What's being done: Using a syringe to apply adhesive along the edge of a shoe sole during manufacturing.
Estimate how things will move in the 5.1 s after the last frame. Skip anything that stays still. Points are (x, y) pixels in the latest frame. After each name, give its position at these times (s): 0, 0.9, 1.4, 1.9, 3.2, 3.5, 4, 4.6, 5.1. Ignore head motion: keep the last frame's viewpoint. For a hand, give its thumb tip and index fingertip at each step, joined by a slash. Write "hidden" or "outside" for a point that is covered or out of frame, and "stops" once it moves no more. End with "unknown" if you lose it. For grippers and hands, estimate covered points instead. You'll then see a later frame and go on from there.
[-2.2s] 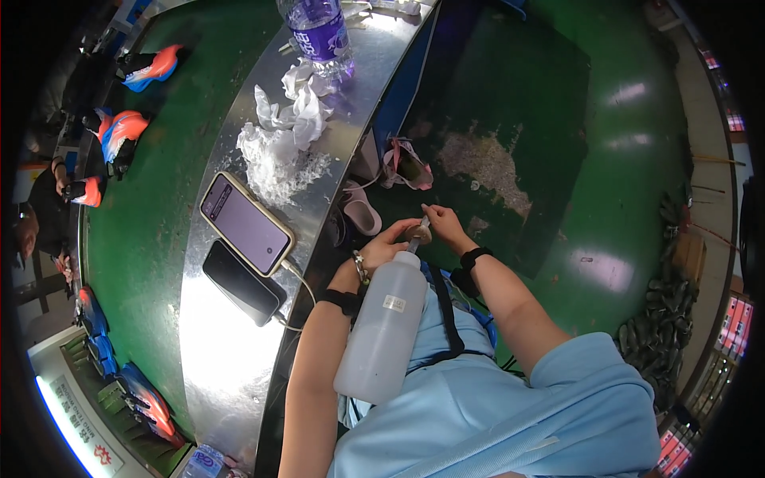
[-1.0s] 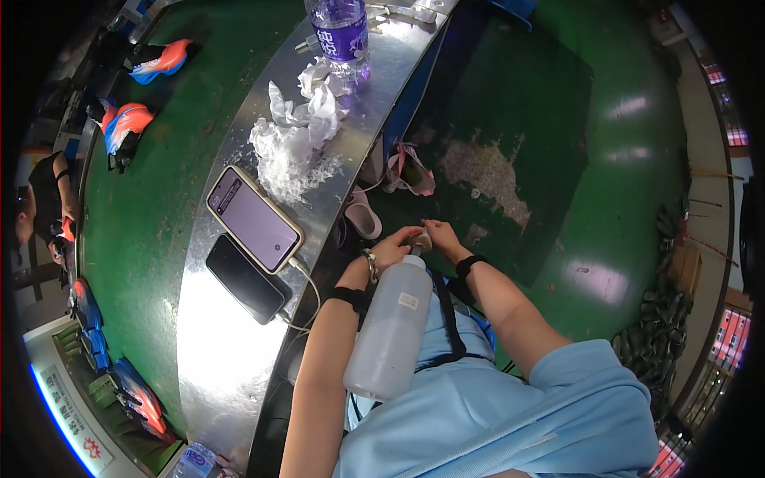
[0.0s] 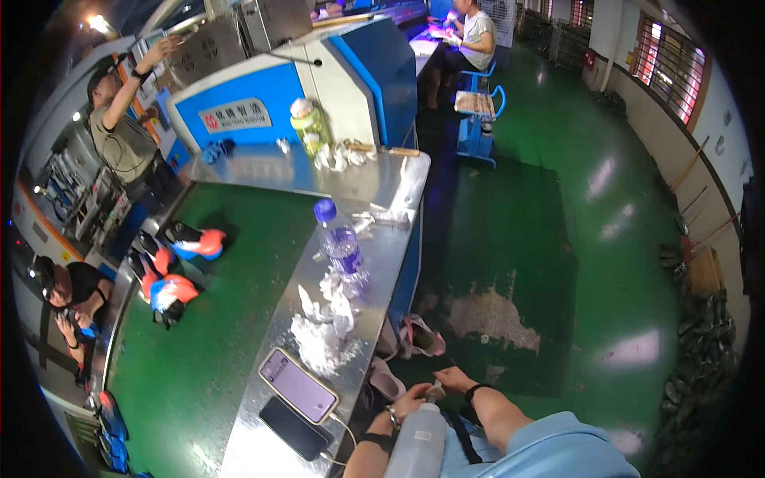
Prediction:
translucent white plastic bottle: (418, 445) outside (341, 474) (221, 332) (240, 294) stops
syringe with beige wrapped collar: (435, 393) (412, 375) (426, 344) (417, 300) (416, 303) (422, 308) (428, 317) (432, 330) (414, 321)
left hand: (428, 402)/(431, 385) (414, 442)/(384, 360) outside (189, 291)/(108, 292) (234, 267)/(209, 253) (232, 265)/(209, 252) stops
right hand: (434, 374)/(437, 380) (409, 326)/(416, 334) (453, 269)/(448, 288) (446, 289)/(442, 302) (435, 319)/(424, 318) (443, 325)/(431, 323) (454, 333)/(439, 337) (456, 346)/(442, 348) (438, 334)/(426, 340)

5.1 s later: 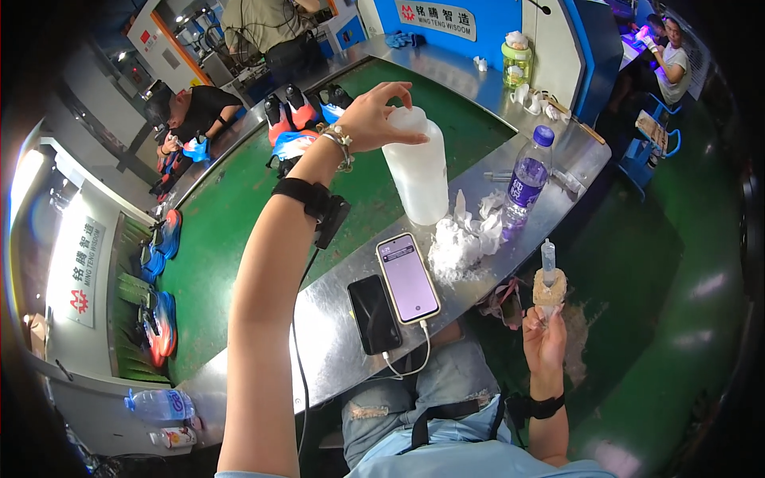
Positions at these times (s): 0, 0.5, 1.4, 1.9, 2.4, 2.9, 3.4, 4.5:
syringe with beige wrapped collar: (549, 282) (546, 277) (525, 281) (516, 280) (527, 283) (527, 285) (533, 286) (534, 284)
left hand: (422, 140)/(405, 110) (421, 137)/(402, 111) (425, 140)/(409, 111) (424, 137)/(408, 108) (410, 115)/(416, 92) (402, 116)/(419, 92) (402, 119)/(424, 95) (403, 116)/(420, 88)
right hand: (560, 307)/(547, 306) (556, 304)/(545, 305) (538, 304)/(526, 306) (532, 302)/(519, 304) (540, 307)/(526, 305) (540, 307)/(525, 307) (544, 308)/(531, 309) (546, 308)/(534, 305)

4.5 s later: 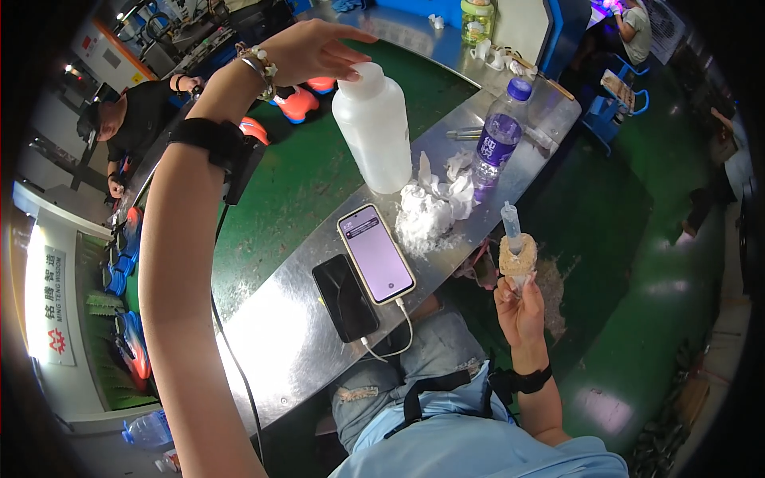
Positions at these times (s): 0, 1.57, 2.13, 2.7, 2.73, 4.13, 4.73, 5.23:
left hand: (354, 73)/(373, 41) (359, 71)/(352, 63) (361, 70)/(353, 63) (349, 61)/(344, 57) (351, 60)/(345, 57) (346, 53)/(342, 51) (346, 68)/(350, 60) (343, 62)/(340, 58)

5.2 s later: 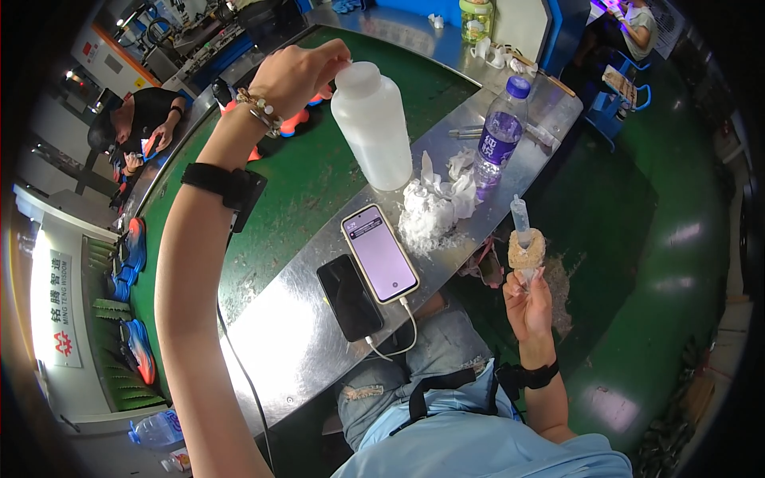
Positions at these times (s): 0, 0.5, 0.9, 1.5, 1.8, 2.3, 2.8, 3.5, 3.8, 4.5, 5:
left hand: (341, 65)/(338, 61) (342, 63)/(340, 59) (343, 60)/(336, 56) (349, 74)/(357, 60) (352, 64)/(351, 59) (353, 58)/(351, 59) (344, 49)/(340, 57) (338, 69)/(351, 57) (342, 70)/(347, 62) (335, 70)/(347, 58) (343, 43)/(342, 34)

